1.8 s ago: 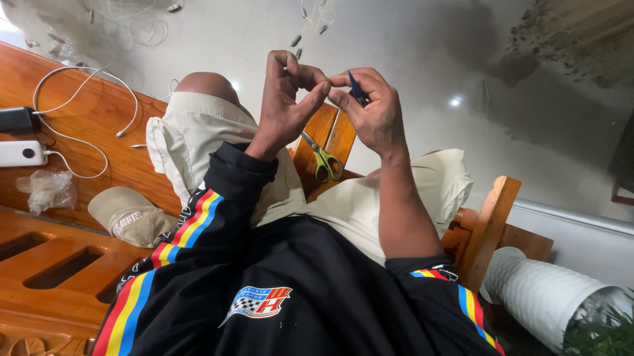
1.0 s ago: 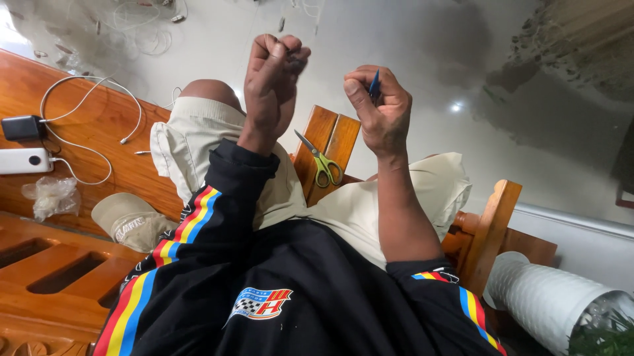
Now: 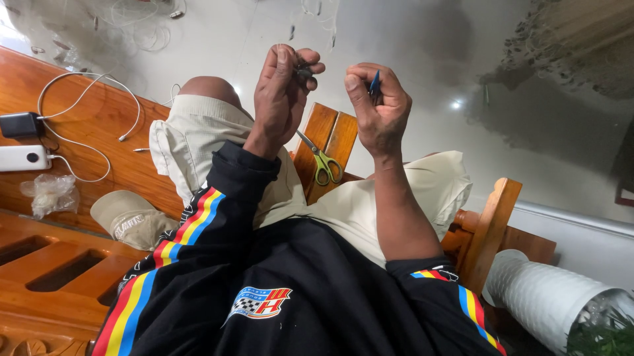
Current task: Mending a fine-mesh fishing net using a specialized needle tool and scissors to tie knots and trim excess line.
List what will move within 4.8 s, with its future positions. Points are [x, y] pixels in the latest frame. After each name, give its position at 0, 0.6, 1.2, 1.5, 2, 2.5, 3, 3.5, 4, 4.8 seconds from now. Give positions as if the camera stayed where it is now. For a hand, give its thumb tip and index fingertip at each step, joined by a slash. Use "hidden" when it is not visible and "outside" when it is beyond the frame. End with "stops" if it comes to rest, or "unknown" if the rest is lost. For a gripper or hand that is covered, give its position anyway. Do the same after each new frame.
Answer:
blue netting needle: [374, 88] [372, 89] [372, 90] [373, 89] [375, 86] [366, 82] [378, 81] [376, 78] [363, 79] [351, 86]
fine-mesh fishing net with sinkers: [317, 25] [314, 26] [320, 31] [329, 31] [313, 35] [333, 38] [331, 36] [325, 26] [314, 31] [307, 38]
left hand: [283, 51]/[292, 65] [292, 62]/[276, 65] [289, 61]/[282, 66] [291, 62]/[284, 68] [282, 56]/[290, 67] [313, 72]/[329, 90] [280, 29]/[298, 23] [307, 61]/[299, 71] [315, 67]/[290, 77] [304, 74]/[283, 89]
right hand: [352, 77]/[351, 77] [351, 79]/[348, 82] [350, 79]/[349, 77] [352, 80]/[349, 77] [354, 76]/[350, 72] [342, 75]/[337, 73] [353, 78]/[350, 81] [354, 68]/[352, 69] [338, 67]/[335, 67] [327, 76]/[326, 76]

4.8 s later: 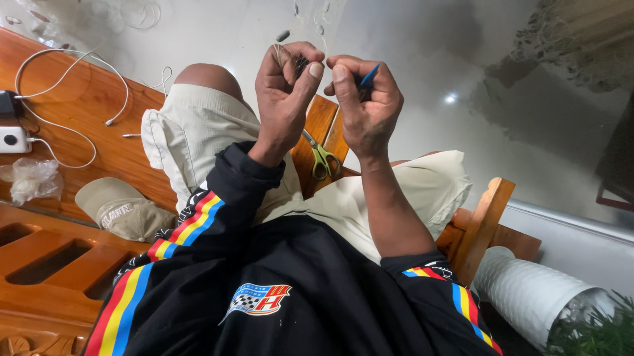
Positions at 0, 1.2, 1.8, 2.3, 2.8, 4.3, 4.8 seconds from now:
blue netting needle: [365, 83] [367, 89] [354, 80] [345, 78] hidden [374, 101] [356, 89]
fine-mesh fishing net with sinkers: [321, 28] [320, 28] [323, 24] [328, 23] [340, 18] [332, 22] [336, 30]
left hand: [315, 67]/[291, 82] [318, 70]/[288, 84] [321, 63]/[287, 73] [332, 70]/[301, 77] [337, 71]/[313, 85] [331, 62]/[299, 73] [327, 71]/[298, 78]
right hand: [340, 70]/[339, 71] [338, 76]/[339, 78] [352, 73]/[344, 72] [360, 71]/[358, 72] [338, 65]/[341, 46] [366, 100]/[358, 80] [341, 89]/[329, 92]

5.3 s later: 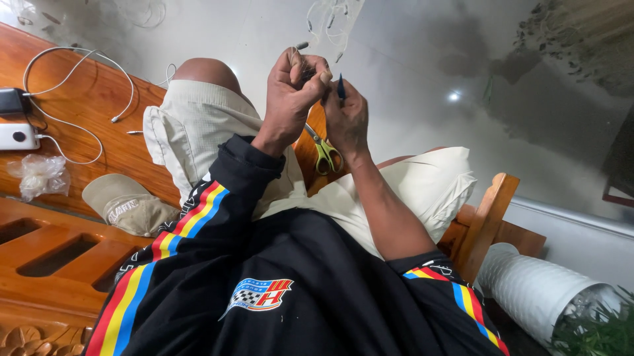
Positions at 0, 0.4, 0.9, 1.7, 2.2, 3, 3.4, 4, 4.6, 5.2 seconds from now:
blue netting needle: [341, 93] [355, 89] [343, 120] [340, 54] [339, 59] [334, 63] [455, 69] [348, 95] [360, 63] [346, 60]
fine-mesh fishing net with sinkers: [332, 26] [332, 21] [322, 11] [318, 13] [319, 14] [331, 8] [329, 12] [332, 16] [320, 14] [318, 19]
left hand: [325, 76]/[296, 79] [313, 66]/[292, 75] [317, 60]/[283, 58] [302, 37]/[286, 59] [305, 49]/[288, 70] [316, 49]/[304, 67] [311, 45]/[297, 62] [331, 58]/[291, 71] [284, 51]/[288, 61] [299, 66]/[286, 81]
right hand: [327, 81]/[332, 106] [340, 81]/[332, 97] [353, 122]/[323, 119] [344, 55]/[340, 50] [344, 62]/[337, 59] [332, 61]/[333, 43] [443, 85]/[449, 65] [332, 97]/[327, 107] [365, 74]/[349, 53] [362, 54]/[350, 61]

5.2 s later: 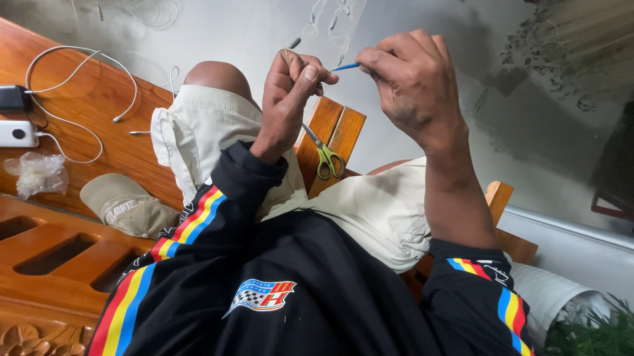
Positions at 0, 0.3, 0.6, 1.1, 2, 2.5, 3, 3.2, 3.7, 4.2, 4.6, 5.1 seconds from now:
blue netting needle: [357, 65] [347, 72] [334, 82] [330, 189] [357, 101] [364, 59] [355, 57] [386, 62] [355, 87] [375, 70] [371, 66] [364, 92]
fine-mesh fishing net with sinkers: [334, 26] [337, 22] [345, 18] [323, 28] [330, 32] [327, 29] [335, 22] [334, 28] [329, 37] [334, 39] [328, 34] [329, 35]
left hand: [314, 69]/[300, 82] [318, 61]/[307, 72] [301, 44]/[311, 69] [334, 79]/[299, 71] [308, 64]/[310, 82] [307, 61]/[305, 81] [325, 68]/[304, 78] [328, 72]/[305, 78] [325, 71]/[300, 77] [326, 78]/[302, 84] stops
right hand: [372, 60]/[361, 66] [362, 73]/[358, 63] [331, 67]/[320, 69] [323, 202]/[312, 204] [358, 100]/[349, 91] [345, 60]/[345, 59] [337, 64]/[333, 37] [375, 67]/[356, 49] [342, 87]/[346, 101] [355, 69]/[340, 77] [348, 61]/[334, 71] [337, 86]/[329, 92]

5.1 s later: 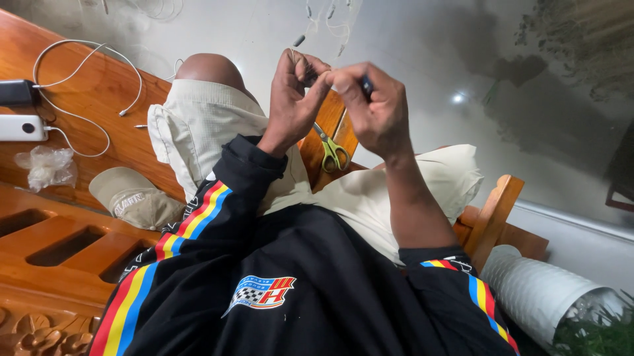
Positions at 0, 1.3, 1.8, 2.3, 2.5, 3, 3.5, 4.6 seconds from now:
blue netting needle: [367, 86] [343, 64] [409, 55] [459, 134] [415, 166] [379, 142] hidden [358, 58]
fine-mesh fishing net with sinkers: [330, 27] [343, 16] [339, 28] [335, 31] [335, 31] [337, 27] [336, 27] [355, 17]
left hand: [331, 72]/[305, 79] [322, 53]/[313, 67] [321, 59]/[310, 76] [316, 71]/[306, 87] [321, 73]/[298, 88] [337, 76]/[306, 87] [315, 59]/[314, 81] [347, 53]/[340, 82]
right hand: [338, 81]/[331, 86] [340, 74]/[344, 45] [410, 64]/[412, 48] [449, 142]/[457, 128] [412, 171]/[411, 159] [374, 155]/[371, 147] [388, 99]/[378, 95] [358, 67]/[357, 49]

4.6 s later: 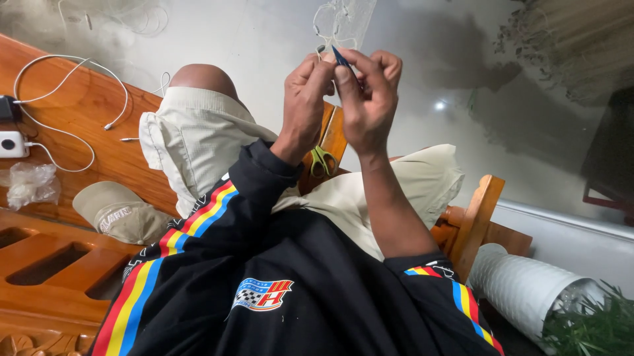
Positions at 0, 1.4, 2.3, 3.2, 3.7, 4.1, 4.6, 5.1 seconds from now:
blue netting needle: [343, 62] [370, 126] [265, 44] [253, 35] [300, 72] [299, 74] [307, 79] [309, 78]
yellow-green handled scissors: [319, 155] [319, 155] [319, 155] [334, 114] [365, 80] stops
fine-mesh fishing net with sinkers: [339, 25] [326, 34] [294, 10] [299, 9] [311, 18] [324, 21] [317, 20] [335, 22]
left hand: [332, 58]/[327, 86] [322, 75]/[298, 90] [229, 0]/[261, 23] [204, 0]/[230, 26] [272, 40]/[287, 61] [272, 42]/[286, 63] [289, 48]/[302, 62] [294, 48]/[309, 64]
right hand: [343, 71]/[342, 55] [371, 137]/[367, 133] [356, 103]/[357, 105] [335, 136]/[341, 123] [360, 88]/[374, 65] [362, 91]/[370, 66] [364, 89]/[371, 65] [372, 90]/[374, 65]

